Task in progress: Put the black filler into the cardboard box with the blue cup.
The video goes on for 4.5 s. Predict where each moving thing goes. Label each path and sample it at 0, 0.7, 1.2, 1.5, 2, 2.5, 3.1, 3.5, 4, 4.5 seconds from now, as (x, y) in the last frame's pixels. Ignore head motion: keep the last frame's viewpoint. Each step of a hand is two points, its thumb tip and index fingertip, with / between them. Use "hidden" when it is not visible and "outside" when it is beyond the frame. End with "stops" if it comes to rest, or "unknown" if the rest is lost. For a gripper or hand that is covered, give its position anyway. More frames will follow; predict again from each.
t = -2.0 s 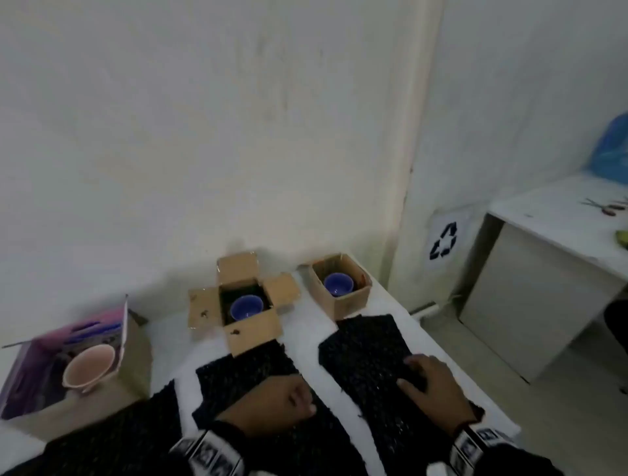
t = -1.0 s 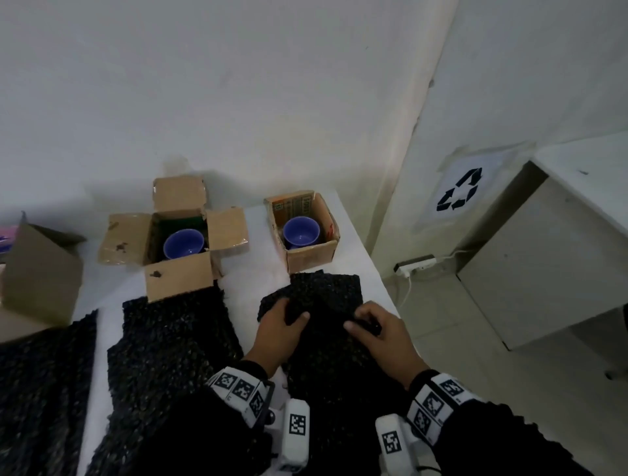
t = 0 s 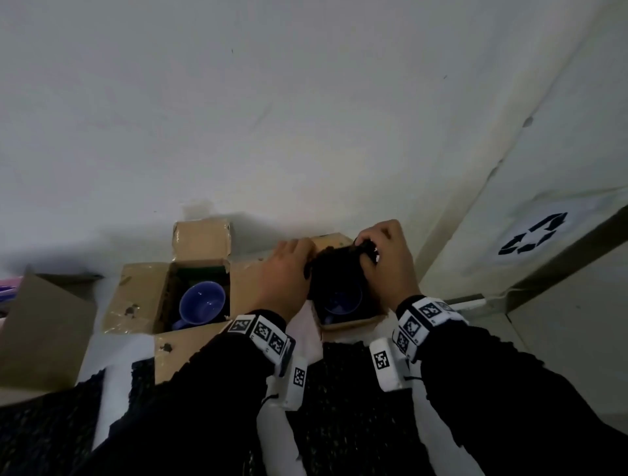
black filler piece: (329, 267) (326, 269) (326, 271) (330, 265) (332, 267) (328, 282) hidden hidden hidden hidden
black filler piece: (353, 260) (342, 266) (343, 267) (346, 263) (347, 264) hidden hidden hidden hidden hidden
black filler piece: hidden hidden hidden hidden hidden hidden (321, 403) (337, 413) (315, 331) (309, 284)
black filler piece: hidden hidden hidden hidden hidden hidden (425, 387) (437, 389) (411, 313) (365, 301)
left hand: (304, 270)/(311, 260) (312, 278)/(313, 261) (311, 281)/(308, 285) (326, 277)/(321, 278) (332, 285)/(318, 284) (341, 372)/(342, 335) outside/(357, 411) (354, 447)/(353, 435) (313, 346)/(303, 329) (297, 329)/(298, 294)
right hand: (368, 256)/(360, 245) (363, 281)/(356, 263) (360, 279)/(344, 265) (363, 281)/(358, 270) (361, 284)/(354, 277) (383, 392)/(375, 380) (419, 403)/(426, 404) (437, 394)/(442, 387) (422, 321)/(418, 312) (352, 330)/(365, 319)

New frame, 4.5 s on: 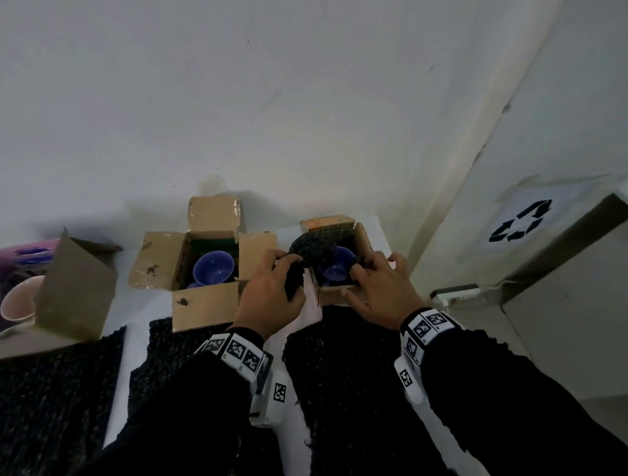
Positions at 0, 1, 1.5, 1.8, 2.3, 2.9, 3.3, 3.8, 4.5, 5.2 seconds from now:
black filler piece: (310, 250) (326, 250) (328, 276) (328, 281) (335, 281) (331, 281) hidden hidden hidden hidden
black filler strip: hidden hidden hidden hidden hidden hidden hidden hidden (340, 319) (348, 337)
left hand: (299, 289)/(299, 259) (299, 254)/(319, 240) (320, 281)/(321, 279) (314, 276)/(322, 276) (329, 270)/(320, 271) (317, 289)/(319, 277) (311, 293)/(319, 291) (306, 295)/(311, 295) (321, 290)/(323, 286) (333, 343)/(324, 320)
right hand: (347, 292)/(359, 284) (332, 248)/(333, 227) (343, 274)/(333, 276) (344, 276)/(336, 283) (350, 267)/(352, 271) (344, 288)/(332, 275) (346, 289)/(331, 282) (351, 302)/(349, 293) (371, 300)/(361, 291) (362, 360)/(371, 354)

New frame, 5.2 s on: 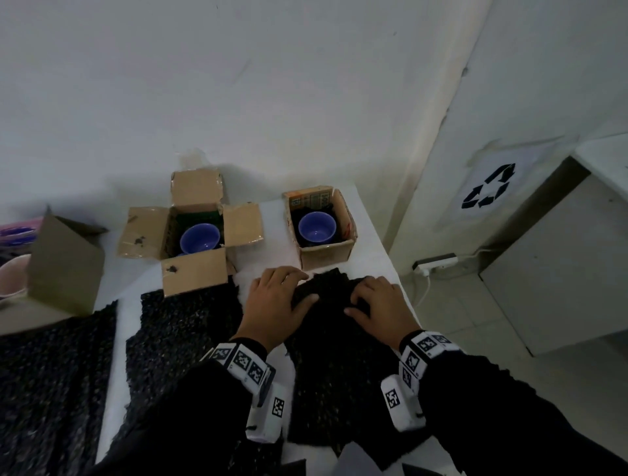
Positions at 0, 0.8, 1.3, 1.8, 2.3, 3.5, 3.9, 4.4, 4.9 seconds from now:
black filler strip: (331, 292) (336, 294) (332, 252) (308, 217) (300, 233) (300, 253) (298, 253) (288, 252) (312, 241)
left hand: (316, 295)/(307, 277) (310, 310)/(317, 297) (304, 247)/(294, 258) (297, 251)/(284, 252) (297, 247)/(295, 237) (284, 229)/(289, 224) (296, 240)/(287, 226) (286, 221)/(293, 217) (293, 230)/(296, 235)
right hand: (344, 312)/(353, 306) (359, 293)/(341, 288) (345, 261)/(343, 249) (324, 199)/(311, 193) (306, 226)/(298, 222) (303, 232)/(300, 233) (302, 236)/(306, 236) (305, 256)/(294, 248) (321, 239)/(313, 240)

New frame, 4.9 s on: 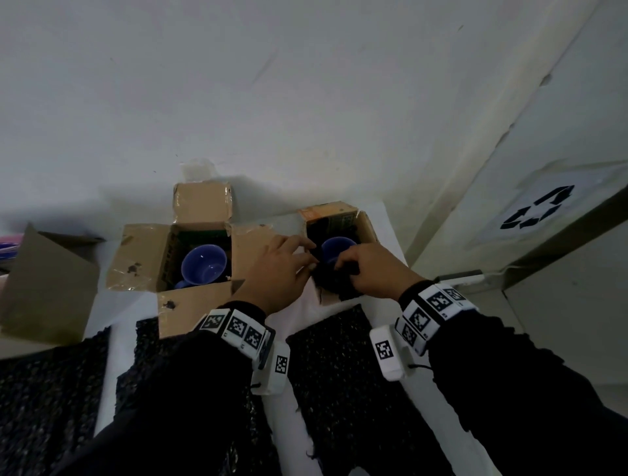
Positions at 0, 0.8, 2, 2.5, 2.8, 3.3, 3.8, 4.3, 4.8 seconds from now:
black filler strip: (334, 278) (332, 276) (320, 254) (322, 253) (326, 255) (323, 257) hidden hidden hidden
folded black filler piece: hidden hidden hidden hidden hidden (347, 342) (344, 351) (385, 331) (361, 354)
left hand: (313, 266)/(315, 267) (321, 295)/(322, 287) (323, 303)/(317, 293) (305, 297)/(321, 285) (309, 296)/(318, 293) (318, 306)/(329, 274) (345, 362)/(322, 317) (345, 382)/(354, 365) (324, 348)/(335, 336)
right hand: (345, 277)/(335, 276) (349, 279)/(340, 283) (338, 245)/(315, 232) (333, 252)/(328, 238) (342, 257)/(330, 239) (358, 337)/(370, 333) (362, 365)/(371, 365) (408, 351)/(417, 307) (374, 358)/(420, 353)

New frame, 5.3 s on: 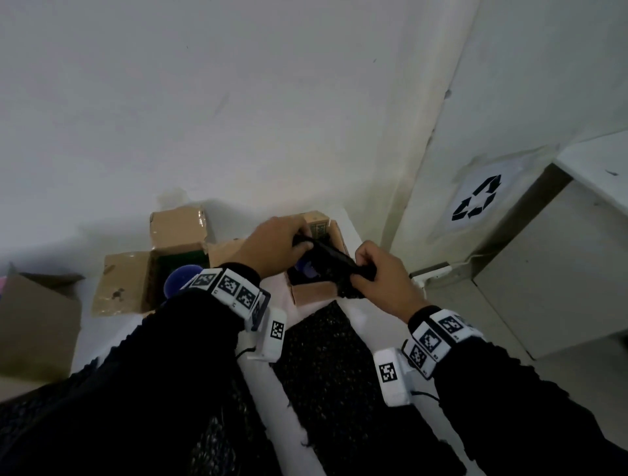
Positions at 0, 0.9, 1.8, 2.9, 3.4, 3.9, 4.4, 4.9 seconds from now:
folded black filler piece: (334, 260) (327, 242) (326, 241) (325, 239) (323, 238) (334, 254) (336, 256) (336, 259)
left hand: (308, 243)/(307, 239) (313, 236)/(314, 235) (319, 251)/(321, 242) (311, 282)/(309, 280) (308, 286)/(309, 283) (327, 297)/(327, 287) (323, 294)/(324, 289) (320, 294)/(323, 292)
right hand: (356, 278)/(361, 267) (321, 269)/(329, 265) (327, 273)/(327, 250) (324, 270)/(329, 269) (317, 280)/(321, 272) (337, 249)/(332, 251) (348, 253)/(351, 262) (338, 241)/(327, 242)

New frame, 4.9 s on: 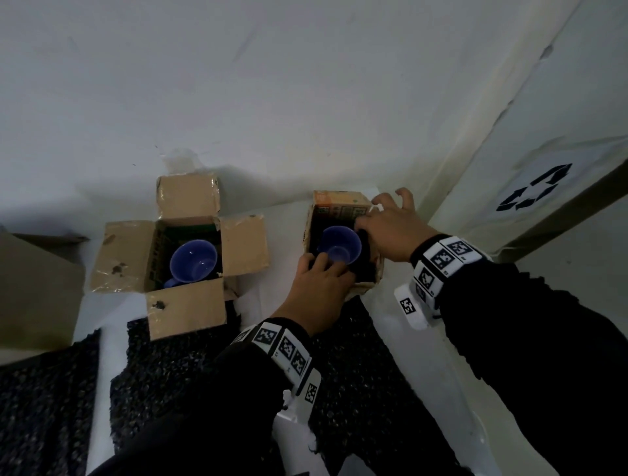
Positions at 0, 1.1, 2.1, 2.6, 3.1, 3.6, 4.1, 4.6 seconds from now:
small cardboard box with blue cup: (341, 243) (336, 250) (347, 305) (347, 305) (347, 305) (347, 305) (343, 284) (353, 366)
black bubble wrap sheet: (373, 393) (373, 393) (372, 446) (396, 459) (371, 250) (349, 258) (345, 242) (356, 315)
left hand: (344, 291)/(346, 286) (307, 285)/(317, 281) (329, 358)/(309, 303) (312, 322)/(297, 322) (319, 158)/(307, 100) (321, 270)/(322, 263) (301, 292)/(316, 282) (304, 346)/(330, 332)
right hand: (371, 231)/(356, 229) (336, 250)/(318, 234) (363, 363)/(374, 355) (384, 284)/(381, 275) (396, 139)/(422, 99) (381, 273)/(372, 260) (377, 282)/(362, 276) (372, 333)/(356, 324)

